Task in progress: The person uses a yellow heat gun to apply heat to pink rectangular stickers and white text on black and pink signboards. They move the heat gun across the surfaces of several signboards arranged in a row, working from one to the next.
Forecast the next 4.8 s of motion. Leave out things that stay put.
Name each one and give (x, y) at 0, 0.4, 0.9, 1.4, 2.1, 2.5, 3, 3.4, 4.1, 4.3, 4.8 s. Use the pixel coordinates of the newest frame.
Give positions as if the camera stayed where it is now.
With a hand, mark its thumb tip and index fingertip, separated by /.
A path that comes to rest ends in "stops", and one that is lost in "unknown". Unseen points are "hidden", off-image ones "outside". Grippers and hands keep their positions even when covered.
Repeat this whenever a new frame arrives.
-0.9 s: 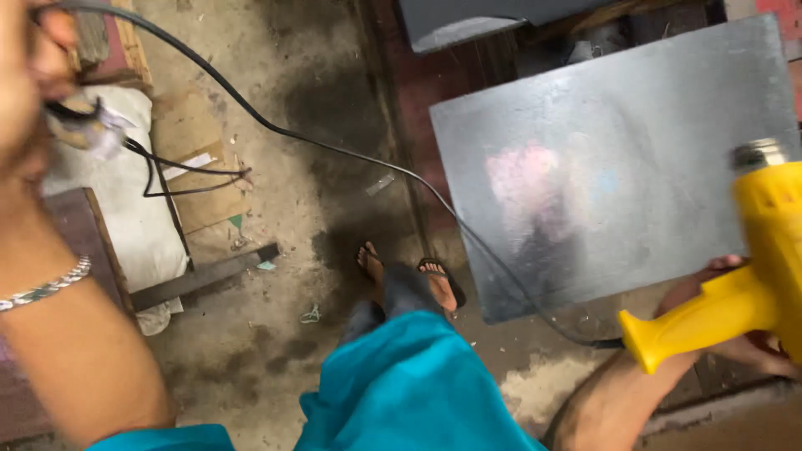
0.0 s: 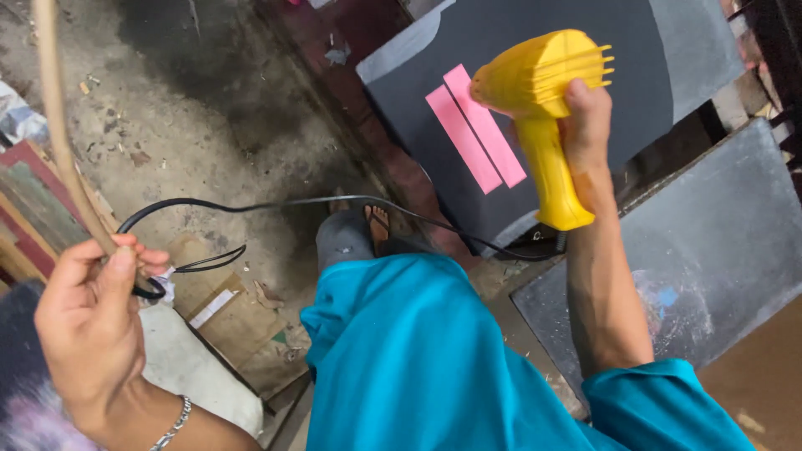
yellow heat gun: (541, 103) (540, 69) (524, 65) (517, 54) (528, 69) (533, 90) (547, 111) (550, 121) (570, 164) (561, 156) (575, 175)
black and beige power cord: (232, 209) (196, 114) (200, 23) (189, 20) (182, 33) outside (217, 24) (220, 72) (226, 75) (226, 76) (216, 82)
left hand: (125, 251)/(127, 243) (54, 75)/(78, 110) outside outside outside outside outside outside outside outside outside
right hand: (569, 83)/(534, 74) (558, 36)/(538, 20) (544, 40)/(540, 29) (541, 24)/(533, 18) (552, 42)/(543, 33) (558, 57)/(548, 46) (574, 89)/(562, 84) (585, 100)/(568, 93) (593, 153)/(575, 147) (592, 146)/(569, 141) (600, 160)/(591, 145)

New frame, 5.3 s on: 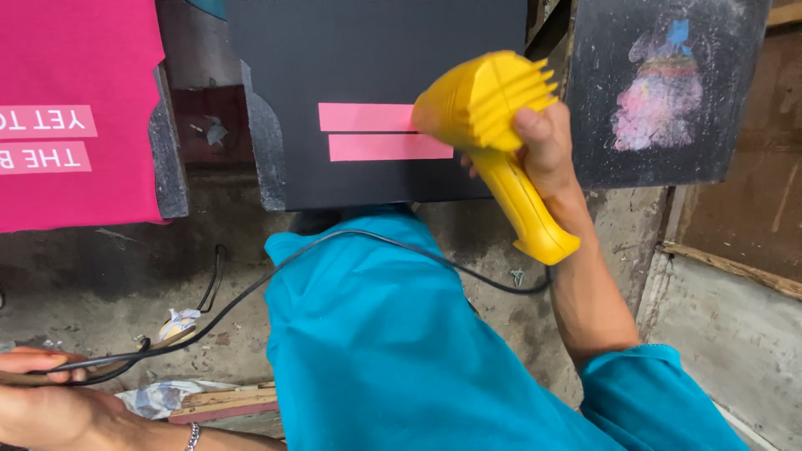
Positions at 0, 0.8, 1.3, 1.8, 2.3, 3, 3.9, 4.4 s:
yellow heat gun: (491, 129) (533, 149) (547, 131) (510, 123) (474, 152) (383, 159) (384, 152) (400, 158)
black and beige power cord: (207, 330) (215, 332) (212, 326) (218, 325) (225, 311) (215, 374) (201, 366) (208, 364)
left hand: outside/(51, 365) outside/(55, 356) (1, 360)/(48, 353) (16, 364)/(56, 361) (31, 369)/(63, 367) (9, 436)/(96, 422) outside/(86, 412) outside/(69, 402)
right hand: (518, 113)/(487, 93) (556, 125)/(516, 114) (577, 119)/(541, 80) (541, 111)/(501, 68) (500, 142)/(464, 83) (387, 153)/(358, 89) (384, 144)/(358, 90) (410, 143)/(383, 92)

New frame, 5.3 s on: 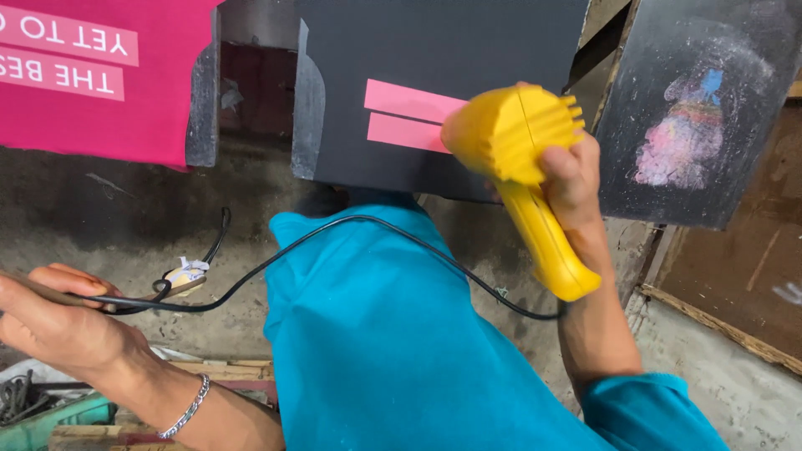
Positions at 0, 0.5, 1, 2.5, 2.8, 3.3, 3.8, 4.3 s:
yellow heat gun: (520, 160) (537, 174) (559, 203) (452, 175) (567, 188) (484, 154) (426, 86) outside
black and beige power cord: (223, 299) (231, 298) (228, 297) (214, 296) (212, 275) (181, 229) (102, 313) outside
left hand: outside/(91, 303) (21, 264)/(86, 294) (25, 269)/(78, 283) (19, 336)/(68, 321) (25, 329)/(43, 324) (0, 337)/(12, 341) outside outside
right hand: (541, 154)/(513, 108) (569, 166)/(532, 139) (584, 192)/(556, 141) (469, 166)/(433, 111) (591, 178)/(565, 129) (506, 142)/(477, 88) (507, 46)/outside outside

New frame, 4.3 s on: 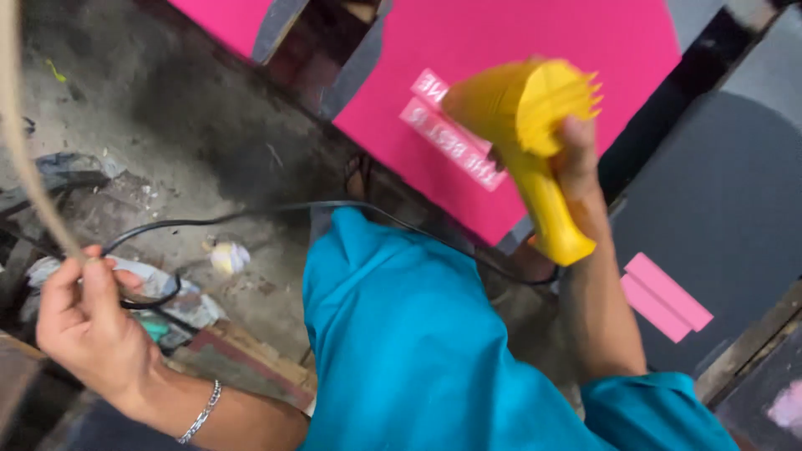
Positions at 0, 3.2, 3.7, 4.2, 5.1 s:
yellow heat gun: (529, 130) (561, 208) (555, 186) (515, 175) (482, 134)
black and beige power cord: (219, 219) hidden (162, 176) (173, 197) (161, 219)
right hand: (574, 131)/(540, 70) (592, 195)/(559, 176) (586, 184)/(561, 157) (546, 169)/(529, 136) (506, 121)/(488, 100)

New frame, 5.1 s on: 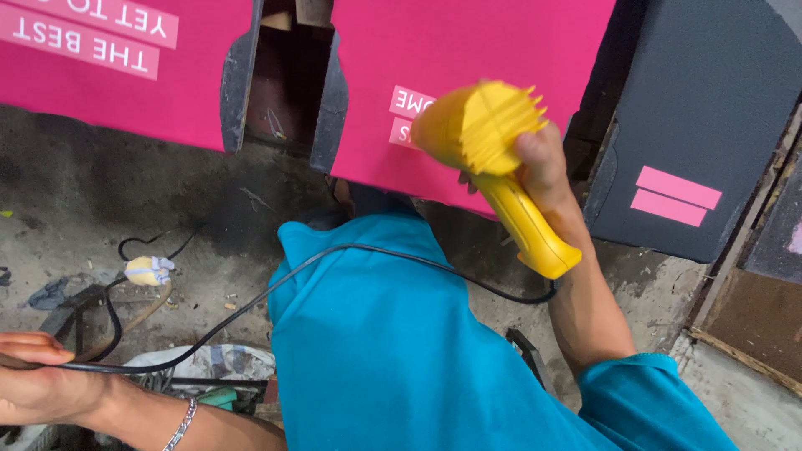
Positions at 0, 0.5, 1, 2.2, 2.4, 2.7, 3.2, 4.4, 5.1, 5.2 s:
yellow heat gun: (489, 150) (465, 149) (396, 40) outside outside outside outside (64, 3) (67, 40) (84, 55)
black and beige power cord: (211, 335) (218, 331) (130, 305) outside outside outside outside outside outside outside
left hand: outside/(55, 367) outside/(65, 369) outside outside outside outside outside outside outside outside
right hand: (516, 139)/(475, 108) (474, 132)/(440, 92) (435, 19)/outside outside outside outside outside outside outside/(118, 11) (18, 11)/(140, 15)

